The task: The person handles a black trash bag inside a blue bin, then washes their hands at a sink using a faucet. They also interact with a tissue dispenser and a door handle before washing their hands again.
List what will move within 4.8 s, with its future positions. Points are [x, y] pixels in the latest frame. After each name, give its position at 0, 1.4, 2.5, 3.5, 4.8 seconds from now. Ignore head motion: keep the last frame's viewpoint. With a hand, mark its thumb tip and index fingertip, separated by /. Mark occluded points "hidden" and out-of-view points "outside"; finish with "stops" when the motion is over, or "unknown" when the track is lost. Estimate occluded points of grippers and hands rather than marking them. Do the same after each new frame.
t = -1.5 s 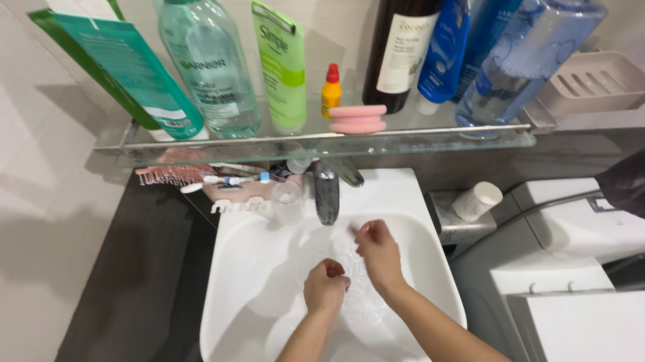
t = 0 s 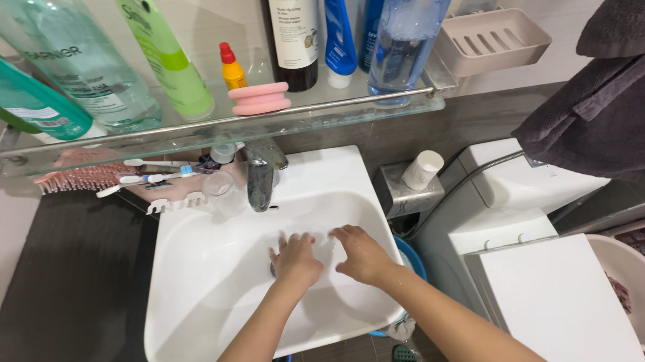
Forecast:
white toilet paper roll: [422, 170] [424, 173] [446, 186] [470, 204] hidden
metal tissue dispenser cover: [408, 191] [408, 191] [396, 203] [419, 186] [417, 179]
left hand: [306, 263]/[307, 237] [419, 216]/[393, 206] [393, 233]/[377, 220] [404, 200]/[393, 187] [400, 191]/[388, 177]
right hand: [340, 261]/[332, 223] [424, 188]/[443, 166] [450, 187]/[459, 181] [496, 197]/[480, 199] [405, 202]/[400, 207]

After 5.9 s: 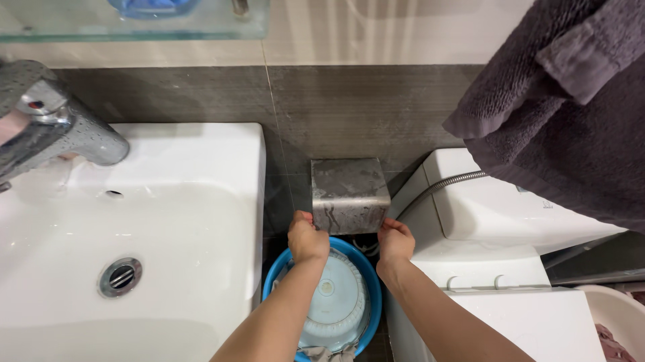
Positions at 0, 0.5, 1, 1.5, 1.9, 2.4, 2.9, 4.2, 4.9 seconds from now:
metal tissue dispenser cover: [349, 196] [351, 195] [330, 181] stops
chrome faucet lever: [18, 85] [18, 85] [18, 85] [18, 85] [24, 109] [126, 119] [166, 126] outside outside
left hand: [319, 233]/[312, 218] [334, 241]/[315, 220] [275, 217]/[285, 200] [92, 230]/[108, 210] [124, 192]/[138, 182] [170, 179]/[180, 185] [128, 192]/[164, 198] [156, 224]/[164, 202] [105, 239]/[97, 234]
right hand: [384, 233]/[384, 220] [380, 236]/[385, 222] [322, 213]/[317, 210] [79, 169]/[36, 120] [9, 135]/[3, 98] [90, 130]/[111, 103] [153, 197]/[141, 207] [38, 156]/[20, 109] [64, 192]/[52, 164]

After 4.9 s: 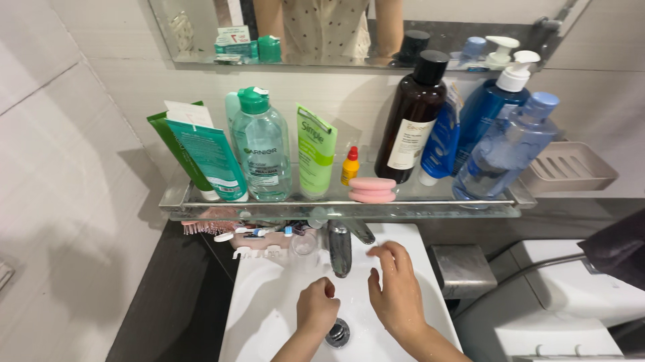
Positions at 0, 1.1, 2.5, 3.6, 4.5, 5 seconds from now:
left hand: [333, 302]/[330, 298] [341, 340]/[338, 290] [334, 304]/[331, 290] [353, 333]/[333, 308] outside/[332, 361] outside
right hand: [375, 272]/[373, 254] [379, 337]/[373, 297] [393, 318]/[395, 302] [412, 305]/[396, 285] [440, 330]/[415, 310] unknown

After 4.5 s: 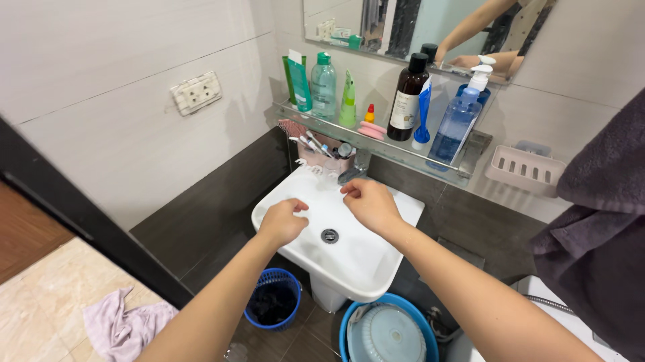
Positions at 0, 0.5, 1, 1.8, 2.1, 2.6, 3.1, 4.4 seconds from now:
left hand: [304, 223]/[304, 210] [246, 238]/[239, 214] unknown
right hand: [348, 201]/[345, 194] [280, 197]/[276, 186] unknown

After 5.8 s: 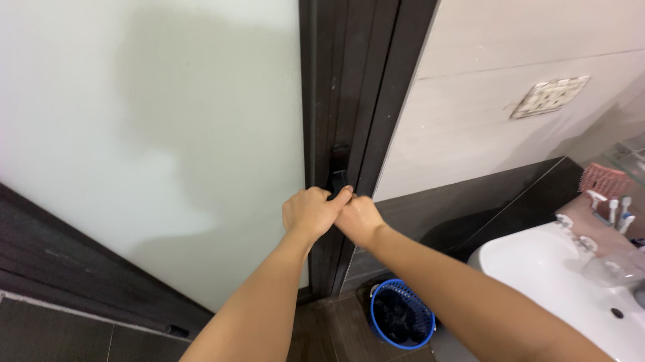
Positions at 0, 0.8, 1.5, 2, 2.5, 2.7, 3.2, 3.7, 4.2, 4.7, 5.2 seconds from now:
black-framed frosted glass door: [202, 151] [191, 172] [206, 169] [208, 158] [204, 142] [323, 242] [323, 242] [323, 242] hidden hidden hidden
left hand: [352, 189]/[328, 217] [350, 193]/[325, 223] [350, 206]/[335, 198] [322, 211]/[303, 204] [290, 220]/[284, 222] [481, 267]/[449, 264] [614, 310]/[614, 327] [608, 311]/[613, 317] [582, 291]/[589, 302] [593, 317]/[571, 315] [606, 319]/[594, 316]
right hand: [348, 217]/[346, 214] [345, 201]/[333, 219] [348, 175]/[364, 172] [355, 169]/[369, 172] [404, 214]/[413, 225] [500, 252]/[494, 266] outside outside outside [602, 322]/[574, 312] [594, 314]/[572, 305]

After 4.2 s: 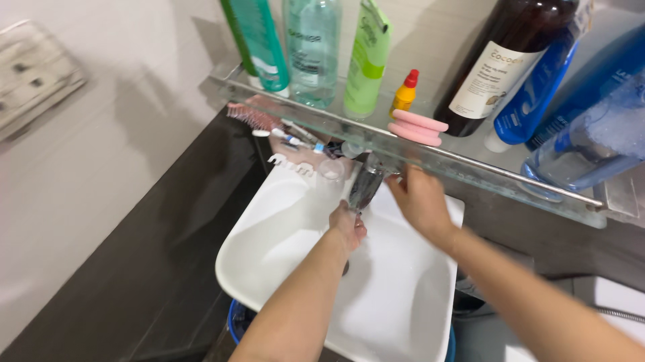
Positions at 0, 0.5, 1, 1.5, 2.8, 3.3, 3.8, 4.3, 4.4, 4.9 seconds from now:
chrome faucet lever: [391, 170] [396, 182] [396, 182] [396, 182] [392, 183] [393, 183] [390, 183] [393, 184] [394, 185] [396, 193]
left hand: [344, 201]/[353, 206] [358, 222]/[353, 225] [360, 224]/[356, 224] [356, 232]/[364, 234] [349, 235]/[357, 228] [358, 229]/[365, 234] [355, 243]/[358, 222] [354, 241]/[354, 240] [356, 243]/[356, 241] [357, 256]/[349, 251]
right hand: [394, 180]/[403, 157] [365, 222]/[350, 224] [352, 226]/[341, 225] [364, 237]/[364, 232] [394, 217]/[390, 184] [395, 215]/[390, 183] [389, 196]/[389, 179] [396, 197]/[394, 179] [397, 200]/[393, 181] [418, 247]/[427, 231]

